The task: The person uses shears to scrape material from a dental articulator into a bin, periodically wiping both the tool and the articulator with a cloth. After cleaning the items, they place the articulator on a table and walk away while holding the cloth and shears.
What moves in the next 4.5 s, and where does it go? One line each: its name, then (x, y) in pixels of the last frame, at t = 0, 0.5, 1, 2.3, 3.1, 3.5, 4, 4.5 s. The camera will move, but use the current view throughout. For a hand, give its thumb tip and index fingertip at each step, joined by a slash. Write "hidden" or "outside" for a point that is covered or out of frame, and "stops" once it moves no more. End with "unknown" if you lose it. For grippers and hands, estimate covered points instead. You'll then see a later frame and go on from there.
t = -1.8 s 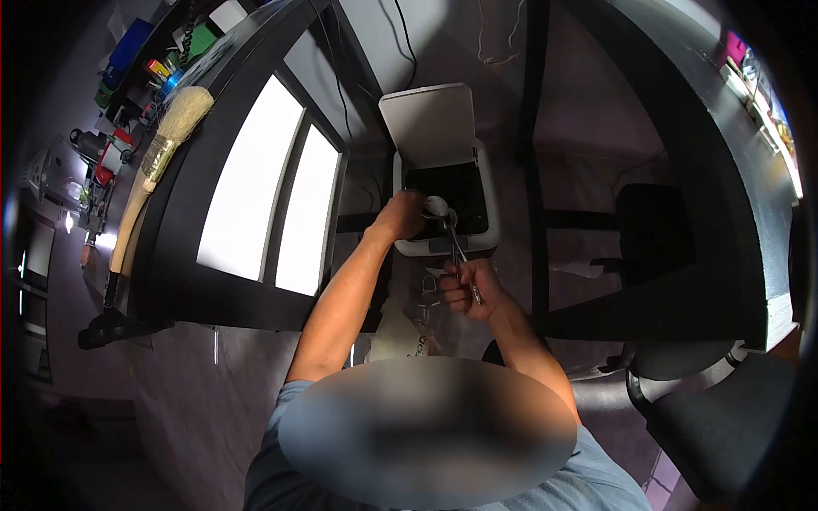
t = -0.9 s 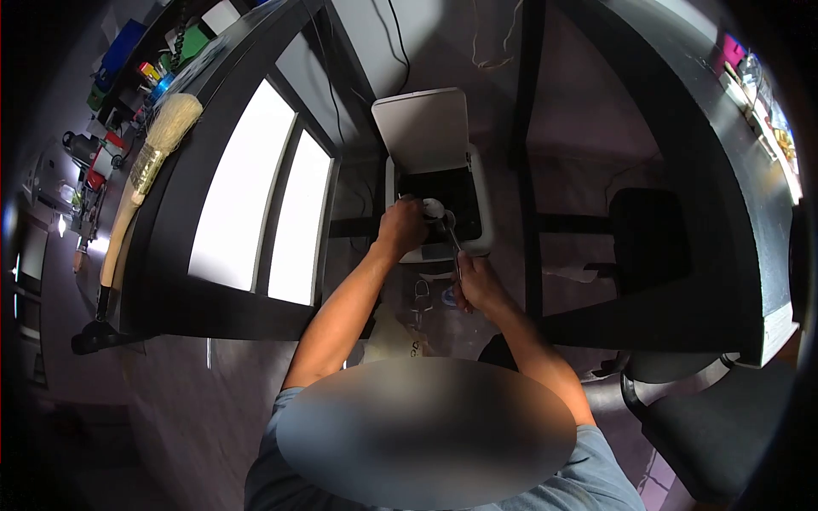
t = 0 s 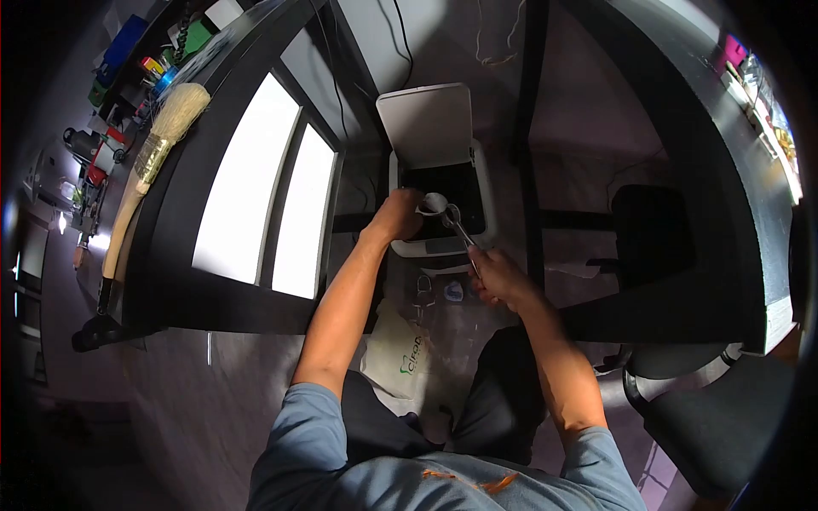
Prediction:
right hand: (473, 245)/(474, 275) (464, 256)/(453, 266) (466, 245)/(448, 256) (466, 227)/(443, 268) (463, 236)/(444, 271) stops

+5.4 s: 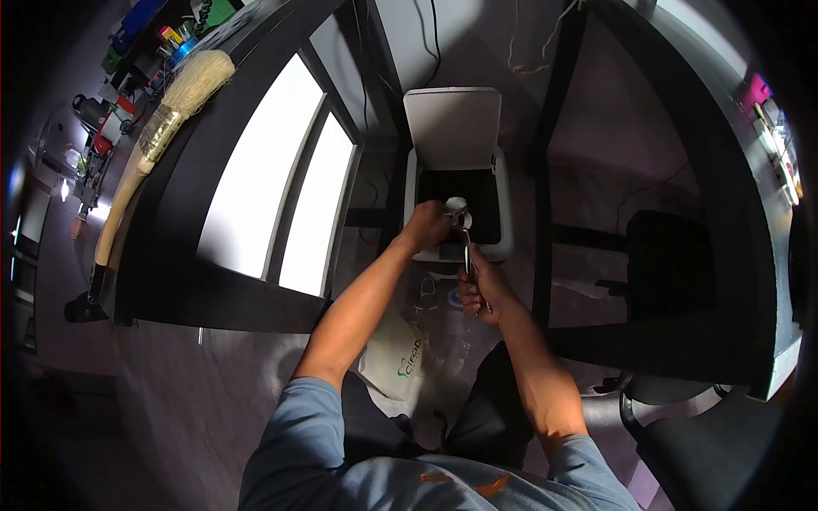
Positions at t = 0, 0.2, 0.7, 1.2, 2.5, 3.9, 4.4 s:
metal plaster shears: (467, 245) (480, 249) (483, 254) (487, 257) (537, 274) (509, 299) (494, 319)
metal dental articulator with white plaster: (455, 208) (454, 203) (460, 213) (455, 210) (456, 241) (455, 300) hidden
left hand: (444, 218)/(441, 215) (441, 222)/(442, 225) (435, 215)/(451, 205) (433, 214)/(444, 205) (451, 258)/(446, 244) (458, 312)/(448, 295) (459, 308)/(447, 293)
right hand: (473, 246)/(467, 280) (482, 255)/(463, 282) (487, 292)/(466, 290) (486, 285)/(483, 296) (514, 287)/(515, 289) (494, 309)/(500, 306) (486, 330)/(490, 326)

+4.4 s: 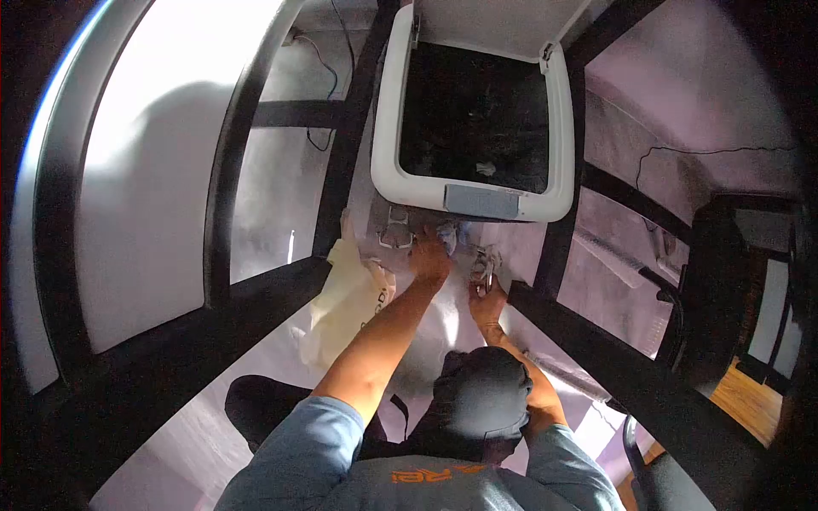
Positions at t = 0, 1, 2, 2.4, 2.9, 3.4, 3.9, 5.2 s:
metal plaster shears: (486, 268) (505, 264) (478, 266) (444, 239) (447, 247) (461, 254) (488, 235) (484, 242)
plaster dental cast with blue patches: (446, 235) (409, 299) (421, 99) (456, 95) (470, 118) (489, 103) (481, 96) (489, 113)
crumpled light blue cloth: hidden (404, 290) (405, 95) (440, 89) (458, 105) (480, 84) (473, 85) (490, 93)
left hand: (440, 245)/(425, 223) (399, 281)/(427, 276) (368, 44)/(420, 50) (416, 28)/(460, 57) (456, 49)/(471, 67) (492, 33)/(488, 42) (470, 40)/(478, 61) (491, 63)/(499, 78)
right hand: (474, 281)/(479, 276) (487, 288)/(489, 278) (484, 386)/(426, 317) (467, 346)/(404, 276) (459, 334)/(418, 284) (486, 351)/(410, 324) (513, 344)/(469, 324) (507, 349)/(467, 332)

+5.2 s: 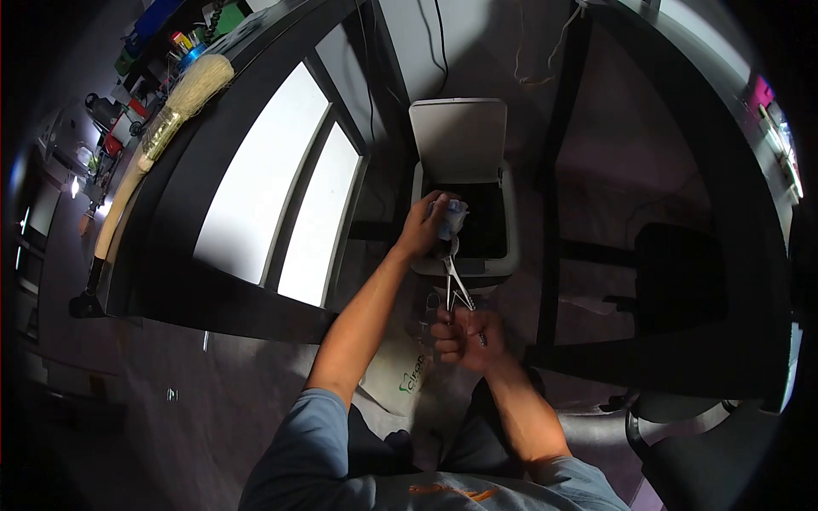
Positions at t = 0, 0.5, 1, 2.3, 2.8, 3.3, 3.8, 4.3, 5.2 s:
right hand: (475, 327)/(452, 320) (473, 328)/(447, 320) (478, 326)/(452, 317) (479, 332)/(459, 321) (479, 330)/(463, 318) (476, 331)/(461, 318) (474, 325)/(433, 311) (476, 322)/(431, 307) (473, 328)/(457, 315)

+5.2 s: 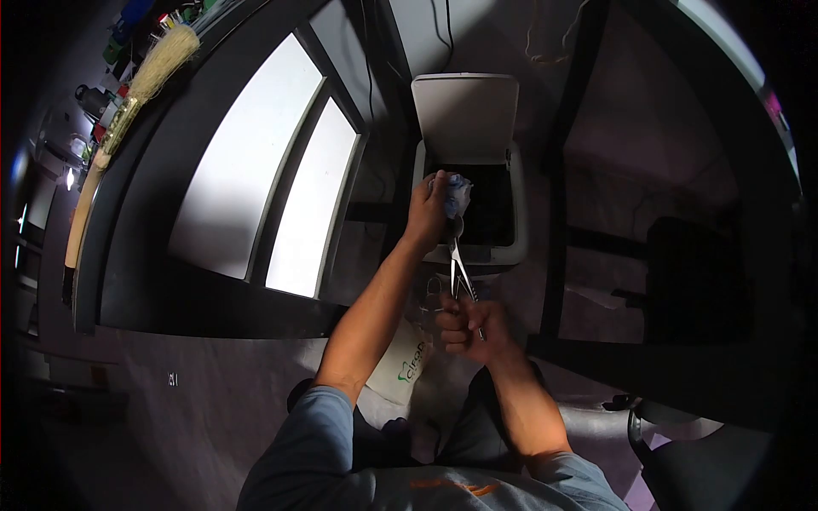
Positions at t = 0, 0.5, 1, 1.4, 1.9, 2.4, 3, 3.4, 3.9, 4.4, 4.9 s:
metal plaster shears: (456, 262) (451, 262) (474, 250) (469, 257) (518, 200) (535, 228) (544, 237) (548, 236) (551, 238) (556, 239) (558, 241)
plaster dental cast with blue patches: (458, 197) (449, 192) (441, 201) (436, 209) (461, 222) (472, 222) (481, 223) (482, 225) (482, 226) (485, 226) (492, 223)
crumpled light blue cloth: (454, 193) (445, 186) (434, 195) (429, 205) (453, 219) (460, 221) (461, 217) (454, 211) (444, 208) (439, 208) (435, 215)
left hand: (443, 173)/(457, 182) (431, 166)/(450, 177) (414, 164)/(445, 174) (435, 186)/(444, 186) (453, 188)/(466, 198) (458, 197)/(472, 201) (459, 203)/(466, 197) (452, 200)/(463, 199) (440, 202)/(459, 198) (437, 201)/(441, 191) (433, 212)/(437, 201)
right hand: (478, 323)/(460, 308) (478, 328)/(434, 312) (490, 323)/(445, 295) (495, 337)/(446, 311) (470, 235)/(482, 228) (470, 236)/(490, 234) (480, 239)/(495, 240) (488, 237)/(498, 236) (489, 238)/(501, 237) (495, 240)/(505, 237) (502, 237)/(509, 237)

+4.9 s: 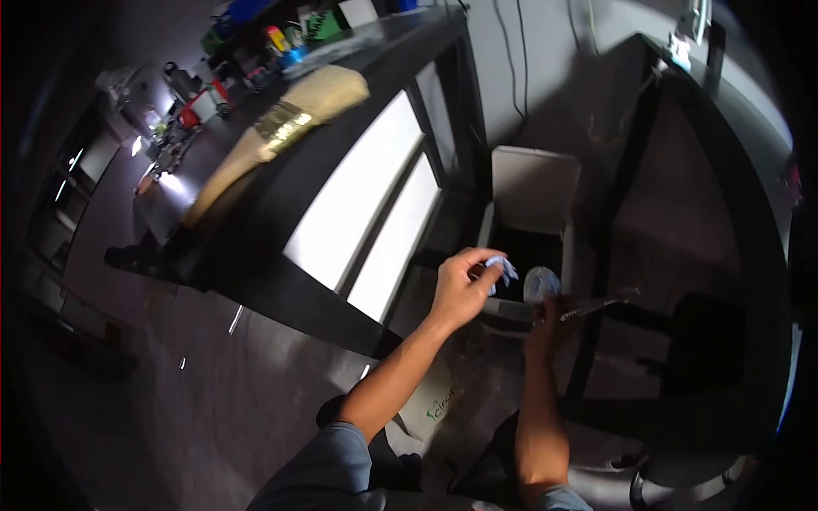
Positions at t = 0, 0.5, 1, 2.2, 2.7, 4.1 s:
metal plaster shears: (594, 307) (596, 303) (596, 305) (562, 297) (509, 295) (505, 300)
plaster dental cast with blue patches: (542, 285) (547, 282) (543, 283) (508, 274) (509, 246) (498, 255)
crumpled light blue cloth: (500, 271) (248, 348) (200, 201) (188, 202) stops
wide wooden paintbrush: (279, 128) (279, 128) (271, 137) (263, 138) stops
left hand: (499, 267)/(504, 259) (203, 340)/(230, 279) (191, 186)/(206, 179) (507, 253)/(521, 258) (506, 221)/(515, 229) (492, 226)/(500, 236)
right hand: (549, 298)/(554, 298) (553, 293)/(556, 293) (555, 293)/(552, 298) (511, 324)/(525, 303) (504, 352)/(484, 330) (519, 349)/(508, 339)

